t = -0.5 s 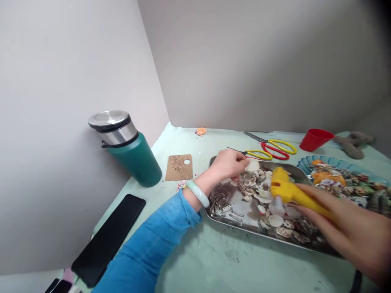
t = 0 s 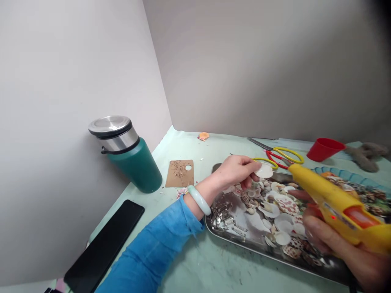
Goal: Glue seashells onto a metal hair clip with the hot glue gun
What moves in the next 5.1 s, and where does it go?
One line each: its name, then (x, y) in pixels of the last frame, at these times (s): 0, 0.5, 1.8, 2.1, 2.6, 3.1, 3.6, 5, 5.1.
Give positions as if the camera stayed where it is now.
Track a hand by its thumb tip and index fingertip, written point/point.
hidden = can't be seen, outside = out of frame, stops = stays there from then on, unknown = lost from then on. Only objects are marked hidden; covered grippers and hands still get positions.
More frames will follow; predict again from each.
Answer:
yellow hot glue gun: hidden (334, 207) (325, 211) (330, 210) (325, 211) (327, 210) (325, 210) (332, 211) (333, 211)
white seashell hair clip piece: (264, 170) (264, 170) (274, 173) stops
left hand: (261, 165)/(258, 175) (263, 170)/(263, 170) (273, 171)/(269, 176) (272, 173)/(271, 177) (271, 171)/(269, 176) stops

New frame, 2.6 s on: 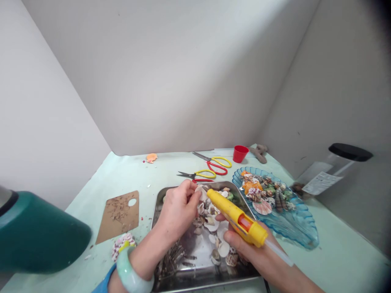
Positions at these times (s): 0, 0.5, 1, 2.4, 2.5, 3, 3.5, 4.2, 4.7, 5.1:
right hand: (227, 230)/(219, 220) (225, 228)/(217, 219) (226, 230)/(219, 223) (227, 226)/(228, 238) (226, 226)/(229, 238) (226, 226)/(235, 243) (226, 226)/(238, 244) stops

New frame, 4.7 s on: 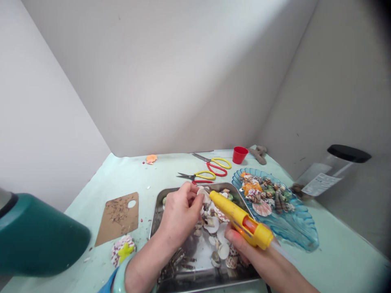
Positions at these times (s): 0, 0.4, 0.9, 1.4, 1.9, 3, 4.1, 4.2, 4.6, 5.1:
left hand: (202, 194)/(200, 198) (200, 191)/(197, 196) (200, 190)/(197, 194) (200, 189)/(198, 192) (199, 188)/(202, 187) (197, 186)/(200, 185) (205, 192)/(203, 196) (207, 194)/(204, 196) (203, 191)/(199, 194) (204, 192)/(199, 195)
right hand: (226, 229)/(237, 245) (227, 228)/(238, 244) (226, 228)/(238, 244) (228, 228)/(239, 245) (228, 229)/(232, 242) (230, 232)/(231, 244) (228, 227)/(230, 239) stops

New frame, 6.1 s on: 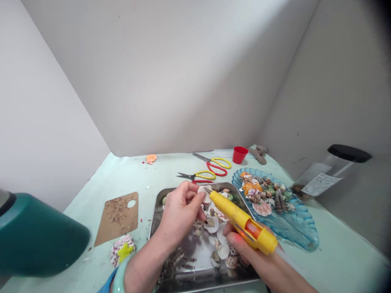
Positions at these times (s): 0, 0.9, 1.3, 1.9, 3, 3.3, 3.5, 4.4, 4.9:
yellow hot glue gun: (242, 223) (243, 223) (250, 218) (263, 213) (261, 212) (258, 214) (256, 214) (252, 209) (225, 228)
white seashell hair clip piece: (203, 195) (202, 192) (206, 196) (228, 213) (226, 215) (229, 218) (231, 218) (214, 205) (203, 200)
left hand: (206, 191)/(201, 196) (202, 188)/(200, 191) (206, 191)/(203, 195) (230, 209)/(223, 215) (213, 207)/(219, 200) (221, 215)/(229, 215) (224, 220)/(229, 218) (216, 205)/(215, 201) (203, 198)/(203, 194)
right hand: (228, 230)/(231, 240) (230, 230)/(230, 241) (233, 225)/(230, 232) (238, 217)/(239, 221) (236, 216)/(237, 220) (234, 220)/(236, 224) (233, 220)/(235, 227) (236, 220)/(236, 218) (231, 234)/(228, 219)

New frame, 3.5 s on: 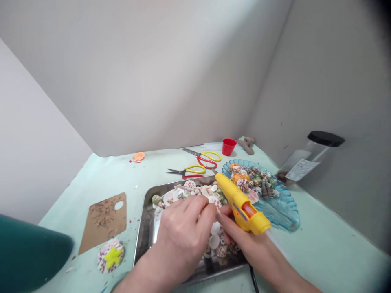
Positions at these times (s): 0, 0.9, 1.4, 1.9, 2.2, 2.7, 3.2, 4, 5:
yellow hot glue gun: (241, 204) (237, 200) (212, 222) (196, 226) stops
white seashell hair clip piece: (217, 211) (200, 199) (189, 195) (191, 202) (189, 205) (190, 204) (190, 205) (188, 203) (190, 201)
left hand: (209, 213)/(214, 211) (201, 199)/(202, 196) (189, 194)/(190, 189) (195, 205)/(197, 201) (195, 208)/(201, 202) (194, 203)/(196, 204) (193, 205)/(196, 205) (189, 205)/(196, 200) (194, 201)/(197, 205)
right hand: (219, 213)/(221, 218) (222, 212)/(223, 210) (219, 225)/(216, 212) (201, 201)/(192, 200) (198, 202)/(195, 206) (201, 198)/(198, 203) (202, 194)/(203, 200) (200, 200)/(193, 202) (200, 201)/(194, 200)

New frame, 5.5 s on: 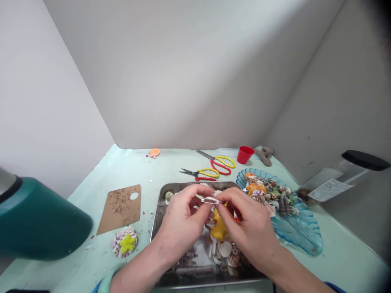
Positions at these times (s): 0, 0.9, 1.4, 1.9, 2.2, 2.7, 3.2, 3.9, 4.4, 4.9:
white seashell hair clip piece: (210, 201) (212, 208) (214, 216) (217, 219) (215, 221) (212, 212) (208, 207) (212, 205) (212, 210) (211, 201)
left hand: (213, 203)/(214, 196) (206, 206)/(216, 210) (209, 210)/(214, 216) (213, 213)/(219, 217) (211, 216)/(216, 222) (211, 206)/(214, 211) (207, 201)/(210, 212) (214, 198)/(209, 209) (214, 201)/(209, 214) (215, 202)/(211, 206)
right hand: (222, 204)/(218, 206) (223, 207)/(220, 212) (219, 208)/(224, 220) (220, 212)/(225, 222) (218, 214)/(221, 223) (215, 206)/(220, 215) (220, 205)/(211, 203) (215, 200)/(221, 209) (216, 202)/(225, 214) (217, 197)/(218, 207)

